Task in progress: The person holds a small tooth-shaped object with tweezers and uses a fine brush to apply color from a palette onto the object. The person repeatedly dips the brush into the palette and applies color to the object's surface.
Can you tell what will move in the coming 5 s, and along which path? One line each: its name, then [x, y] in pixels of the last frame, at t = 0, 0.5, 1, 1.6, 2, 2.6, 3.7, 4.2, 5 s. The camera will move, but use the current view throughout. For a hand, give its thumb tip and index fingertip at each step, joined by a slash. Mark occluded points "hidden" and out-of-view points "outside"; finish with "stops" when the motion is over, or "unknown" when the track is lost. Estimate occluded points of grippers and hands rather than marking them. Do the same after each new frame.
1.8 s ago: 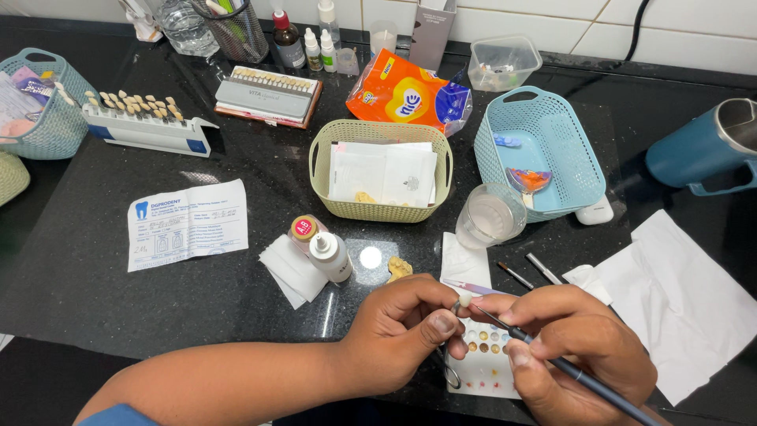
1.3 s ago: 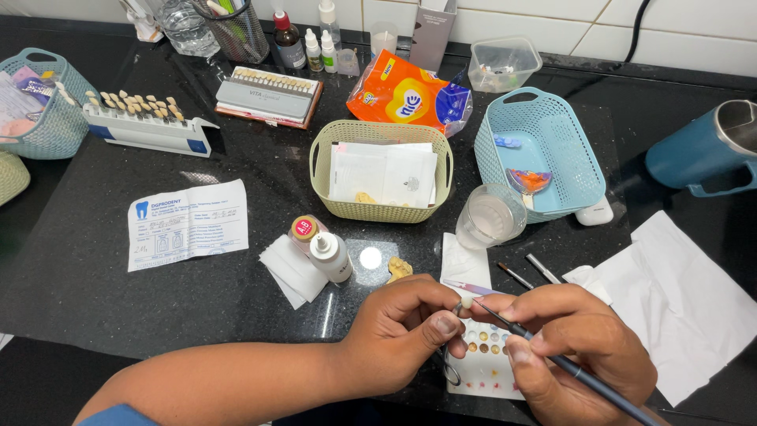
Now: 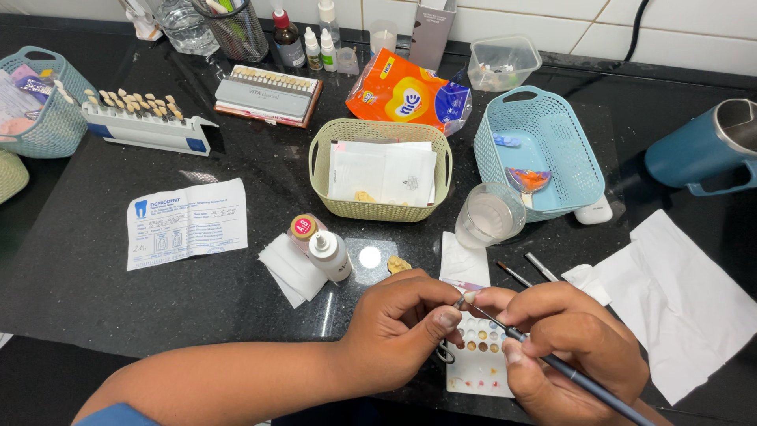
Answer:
fine brush with dark blue handle: [569, 372] [571, 373] [576, 372] [578, 372] [578, 372] [578, 374] [583, 373] stops
metal ring-handled tweezers: [446, 333] [446, 333] [448, 337] [448, 344] [449, 341] [448, 340] [446, 351] stops
left hand: [453, 314]/[463, 309] [454, 316]/[464, 308] [452, 319]/[467, 311] [450, 319]/[466, 315] [454, 321]/[468, 316] [455, 319]/[466, 314] [449, 319]/[465, 316] [447, 320]/[465, 320] [446, 315]/[465, 324]

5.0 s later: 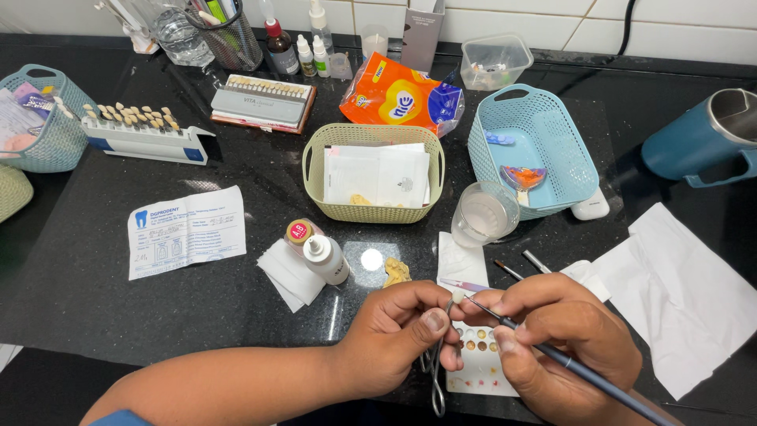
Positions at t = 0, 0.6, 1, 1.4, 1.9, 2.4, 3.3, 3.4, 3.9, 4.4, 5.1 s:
fine brush with dark blue handle: [572, 364] [573, 366] [572, 367] [649, 350] [670, 407] [655, 414] [646, 407] [648, 407] outside [571, 339] [563, 360]
metal ring-handled tweezers: [438, 355] [444, 345] [442, 340] [434, 335] [438, 327] [444, 330] [442, 334] [442, 334] [436, 354] [422, 353] [426, 354]
small white tooth crown: [458, 296] [459, 299] [460, 302] [452, 285] [450, 274] [456, 279] [459, 285] [458, 284] [461, 304] [441, 300] [443, 306]
left hand: [437, 314]/[457, 323] [445, 318]/[457, 315] [446, 319]/[458, 316] [438, 307]/[449, 301] [438, 300]/[448, 290] [444, 307]/[454, 298] [444, 310]/[454, 301] [444, 311]/[454, 302] [442, 323]/[456, 320] [421, 322]/[439, 316] [424, 327]/[441, 319]
right hand: [505, 337]/[520, 330] [503, 336]/[520, 331] [503, 339]/[522, 331] [568, 320]/[586, 318] [599, 365]/[616, 368] [580, 368]/[597, 373] [574, 363]/[588, 365] [575, 366]/[589, 366] [607, 391]/[630, 389] [504, 324]/[503, 308] [493, 339]/[509, 321]

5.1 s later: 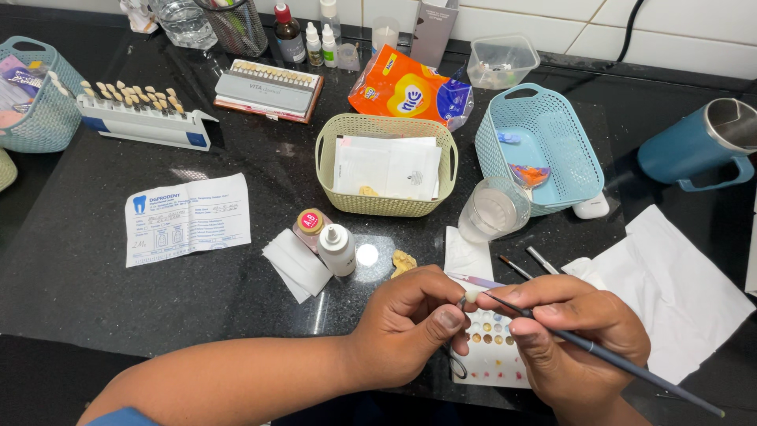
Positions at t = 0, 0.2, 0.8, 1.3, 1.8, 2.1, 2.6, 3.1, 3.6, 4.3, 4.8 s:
fine brush with dark blue handle: [595, 349] [588, 359] [584, 365] [588, 368] [589, 367] [591, 366] [593, 364] [595, 368] [593, 367] [600, 364] [600, 363]
right hand: [523, 329]/[540, 311] [515, 332]/[542, 320] [510, 336]/[536, 327] [513, 339]/[540, 333] [513, 341]/[539, 335] [516, 339]/[541, 333] [518, 339]/[542, 333] [513, 336]/[535, 329] stops

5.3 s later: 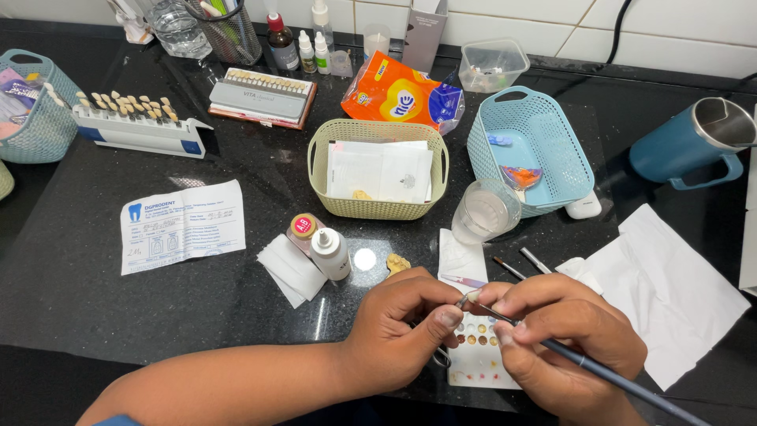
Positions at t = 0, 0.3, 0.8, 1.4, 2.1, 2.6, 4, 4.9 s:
fine brush with dark blue handle: [582, 361] [585, 359] [603, 353] [593, 352] [580, 359] [585, 359] stops
right hand: [500, 336]/[520, 329] [503, 330]/[520, 325] [514, 326]/[531, 321] [510, 318]/[525, 308] [503, 337]/[516, 326] [503, 334]/[517, 323] stops

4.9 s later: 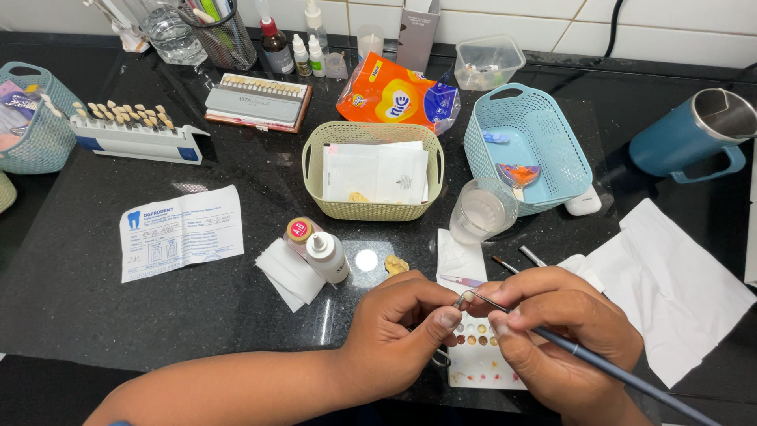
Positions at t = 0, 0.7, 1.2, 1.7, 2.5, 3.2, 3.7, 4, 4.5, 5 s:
fine brush with dark blue handle: [580, 351] [588, 354] [668, 355] [609, 372] [631, 361] [618, 343] [598, 345] [592, 344] [594, 345] [598, 348]
metal ring-handled tweezers: [441, 334] [442, 336] [441, 334] [444, 315] stops
right hand: [499, 328]/[510, 320] [505, 325]/[517, 320] [584, 313]/[616, 308] [542, 328]/[562, 327] [570, 330]/[584, 317] [552, 330]/[572, 327] [540, 331]/[553, 327] stops

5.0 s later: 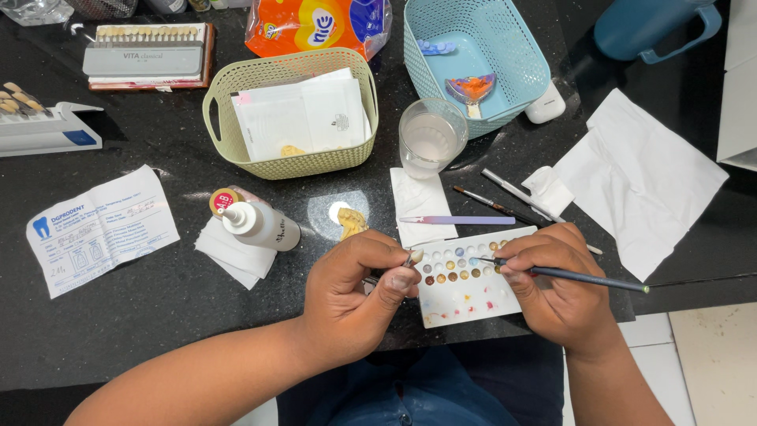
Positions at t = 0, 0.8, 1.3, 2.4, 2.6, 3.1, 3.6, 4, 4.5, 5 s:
fine brush with dark blue handle: [562, 273] [579, 274] [541, 302] [544, 314] [546, 317] [544, 319] [554, 307] [558, 312] [555, 318] [553, 318]
metal ring-handled tweezers: [386, 277] [394, 306] [393, 307] [391, 314] stops
small white tooth crown: [416, 256] [402, 249] [399, 255] [406, 268] [407, 266] [410, 266] stops
left hand: [405, 276]/[407, 265] [385, 275]/[397, 266] [384, 283]/[394, 271] [389, 293]/[399, 279] [390, 291]/[400, 280] [392, 292]/[404, 276] [394, 296]/[407, 285] stops
right hand: [499, 268]/[514, 264] [543, 288]/[547, 270] [493, 287]/[509, 270] [486, 295]/[510, 277] [490, 294]/[514, 276] [490, 293]/[509, 280] [499, 289]/[521, 276] [503, 296]/[521, 285] stops

